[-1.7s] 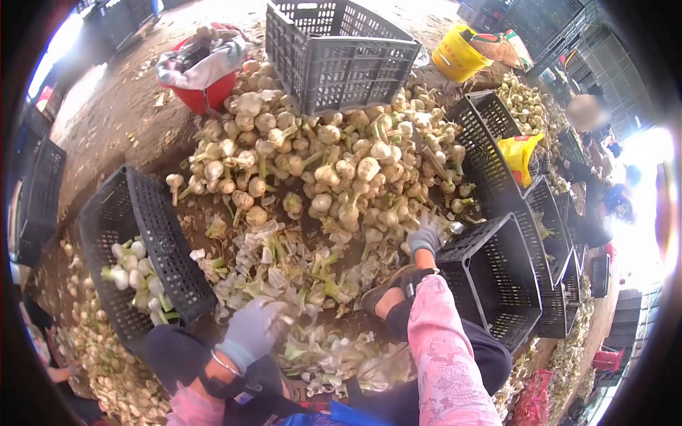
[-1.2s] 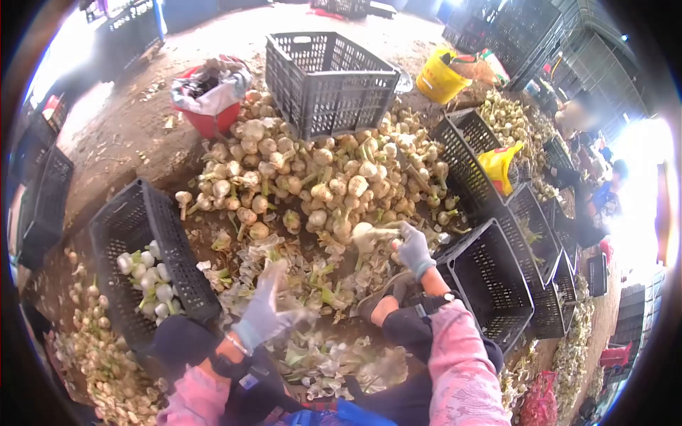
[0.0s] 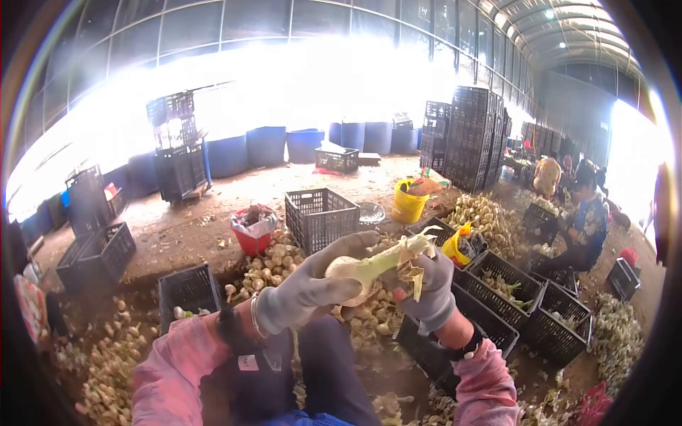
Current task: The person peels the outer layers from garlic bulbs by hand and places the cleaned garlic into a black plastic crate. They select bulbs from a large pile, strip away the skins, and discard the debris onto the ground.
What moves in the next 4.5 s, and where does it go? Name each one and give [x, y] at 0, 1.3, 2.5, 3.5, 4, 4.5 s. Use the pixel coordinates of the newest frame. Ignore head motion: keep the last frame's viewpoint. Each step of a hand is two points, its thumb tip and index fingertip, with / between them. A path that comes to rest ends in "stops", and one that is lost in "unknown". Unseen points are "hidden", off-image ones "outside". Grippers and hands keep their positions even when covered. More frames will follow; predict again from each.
garlic bulb with long ragged stalk: [347, 281] [276, 252] [303, 291] [309, 307] [312, 306] [315, 307]
left hand: [355, 294]/[368, 240] [273, 243]/[281, 245] [302, 287]/[310, 291] [307, 303]/[316, 308] [308, 302]/[311, 303] [303, 302]/[305, 301]
right hand: [387, 279]/[384, 263] [291, 249]/[287, 241] [314, 288]/[315, 279] [346, 284]/[346, 282] [309, 308]/[316, 300] [316, 298]/[311, 304]

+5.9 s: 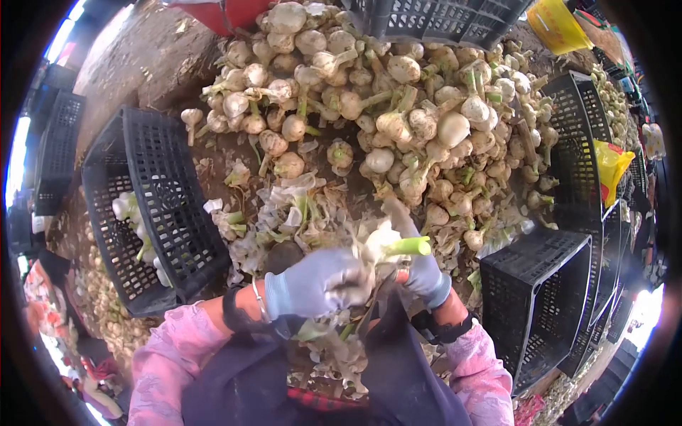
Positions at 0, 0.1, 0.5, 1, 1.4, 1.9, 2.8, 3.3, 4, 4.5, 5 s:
garlic bulb with long ragged stalk: [380, 246] [382, 246] [345, 270] [364, 260] [385, 264] [380, 266] [383, 255] [377, 251] [369, 254] [374, 265] [385, 255]
left hand: [357, 302]/[355, 289] [339, 299]/[340, 287] [297, 307]/[301, 291] [336, 291]/[334, 269] [327, 292]/[331, 281] [359, 289]/[351, 259] [336, 255]/[339, 252] [347, 270]/[343, 269] [341, 282]/[328, 271] [290, 235]/[286, 222] [315, 241]/[309, 244]
right hand: [384, 284]/[389, 203] [378, 283]/[385, 199] [320, 310]/[290, 232] [346, 292]/[347, 218] [380, 302]/[376, 232] [370, 302]/[375, 239] [441, 269]/[388, 225] [398, 269]/[379, 235] [365, 287]/[369, 273] [381, 306]/[381, 292] [423, 293]/[405, 281]

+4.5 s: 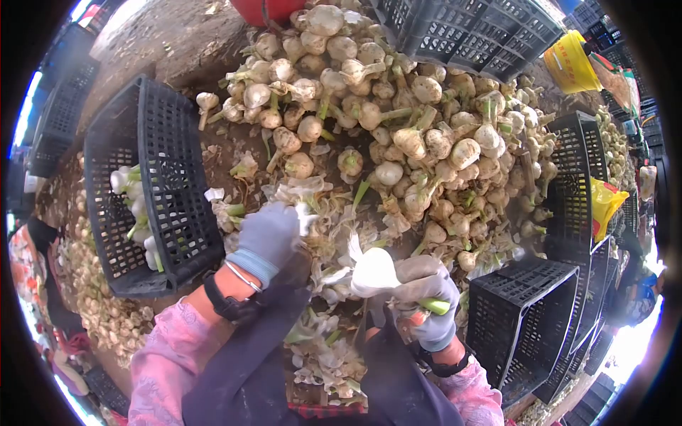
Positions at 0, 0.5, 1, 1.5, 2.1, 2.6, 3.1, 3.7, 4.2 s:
garlic bulb with long ragged stalk: [374, 273] [385, 265] [285, 250] [135, 231] stops
garlic bulb with green stalk: [467, 261] [467, 261] [467, 261] [419, 257] [347, 247] [339, 252] [344, 320] [349, 286] [376, 241]
left hand: [299, 233]/[297, 219] [327, 241]/[318, 243] [278, 218]/[323, 224] [185, 229]/[193, 215] [359, 270]/[343, 214] [355, 282]/[352, 219] [340, 345]/[371, 310] [347, 262]/[353, 253] [337, 307]/[338, 283]
right hand: [394, 308]/[393, 295] [432, 299]/[413, 287] [394, 301]/[401, 247] [468, 257]/[472, 249] [363, 256]/[358, 228] [370, 262]/[363, 242] [362, 251]/[357, 219] [386, 258]/[367, 257] [422, 231]/[405, 227]

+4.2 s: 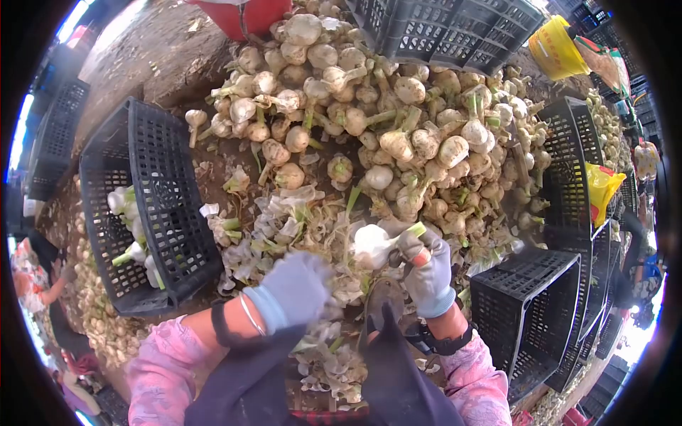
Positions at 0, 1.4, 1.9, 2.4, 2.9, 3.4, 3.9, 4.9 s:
garlic bulb with green stalk: [371, 246] [372, 252] [115, 221] hidden hidden hidden hidden hidden
garlic bulb with pale green stalk: [410, 199] [410, 199] [410, 199] [338, 249] [326, 271] [332, 288] [361, 252] [377, 246]
left hand: [334, 314]/[333, 290] [289, 228]/[301, 229] [108, 227]/[110, 211] [347, 273]/[339, 217] [323, 271]/[344, 245] [334, 295]/[349, 277] [317, 295]/[302, 283] [300, 266]/[301, 237]
right hand: [410, 235]/[393, 231] [403, 242]/[383, 238] [405, 207]/[431, 192] [360, 246]/[347, 230] [349, 272]/[345, 248] [369, 232]/[365, 201] [379, 274]/[376, 249] [408, 235]/[387, 235]

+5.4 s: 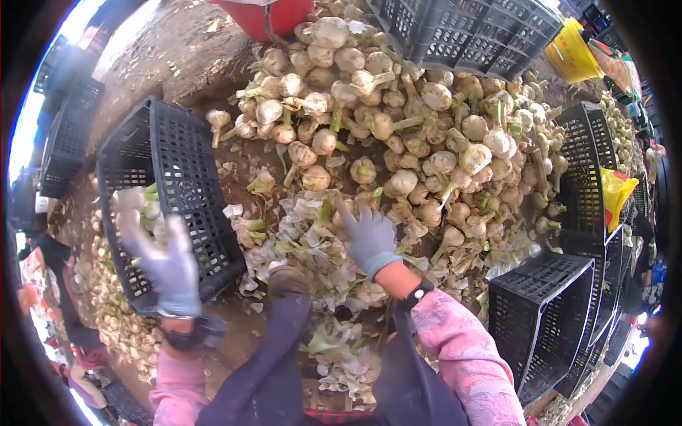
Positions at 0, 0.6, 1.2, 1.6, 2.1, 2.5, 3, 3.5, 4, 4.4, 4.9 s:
yellowish garlic bulb: [343, 218] [345, 219] [339, 259] [361, 269] [373, 316] [365, 289] [415, 248] [379, 279] [396, 238] [392, 247] [133, 236]
heap of loose garlic skins: [320, 250] [352, 358] [348, 362] stops
left hand: [171, 217]/[145, 189] [334, 345]/[337, 338] [360, 281]/[355, 239] [377, 287]/[363, 231] [363, 326]/[388, 294] [352, 266]/[361, 248] [332, 295]/[332, 285] [365, 282]/[364, 274] [350, 283]/[340, 254] [291, 219]/[287, 212] [119, 237]/[112, 219]
right hand: [346, 241]/[342, 203] [362, 256]/[370, 238] [377, 257]/[380, 232] [382, 265]/[374, 251] [383, 292]/[366, 270] [384, 294]/[376, 260] [452, 234]/[425, 229] [399, 267]/[387, 257] [430, 230]/[407, 230] [419, 235]/[402, 242] [398, 199]/[401, 177]

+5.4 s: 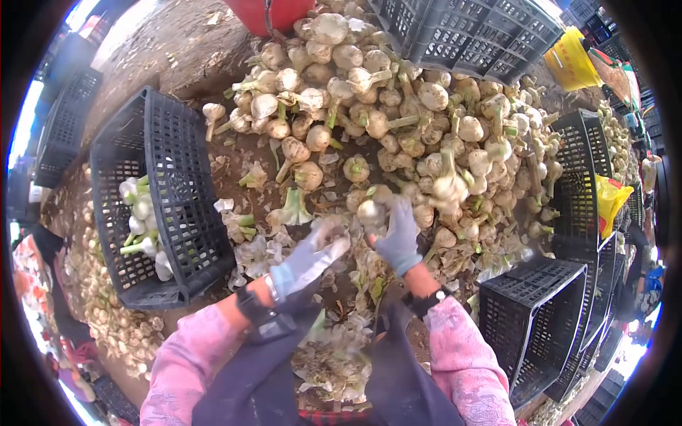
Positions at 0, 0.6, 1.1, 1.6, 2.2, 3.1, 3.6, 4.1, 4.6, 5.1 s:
round whitish garlic bulb: [371, 212] [348, 259] [344, 259] [343, 287] [388, 252] [359, 255] [375, 248] [399, 251] [128, 241] [128, 235]
tan garlic bulb with thick stalk: hidden hidden hidden hidden hidden hidden hidden hidden [391, 266] [334, 250]
left hand: [346, 242]/[346, 225] [362, 277]/[358, 229] [357, 280]/[346, 224] [333, 284]/[360, 275] [346, 312]/[356, 301] [312, 267]/[315, 257] [341, 268]/[332, 248] [306, 227]/[302, 201] [130, 235]/[112, 209] [352, 274]/[339, 217]
right hand: [369, 229]/[376, 204] [378, 252]/[363, 240] [369, 261]/[369, 244] [377, 253]/[376, 212] [423, 237]/[405, 234] [396, 245]/[384, 247] [409, 241]/[397, 241] [419, 238]/[392, 234] [391, 283]/[393, 256] [368, 275]/[373, 241]

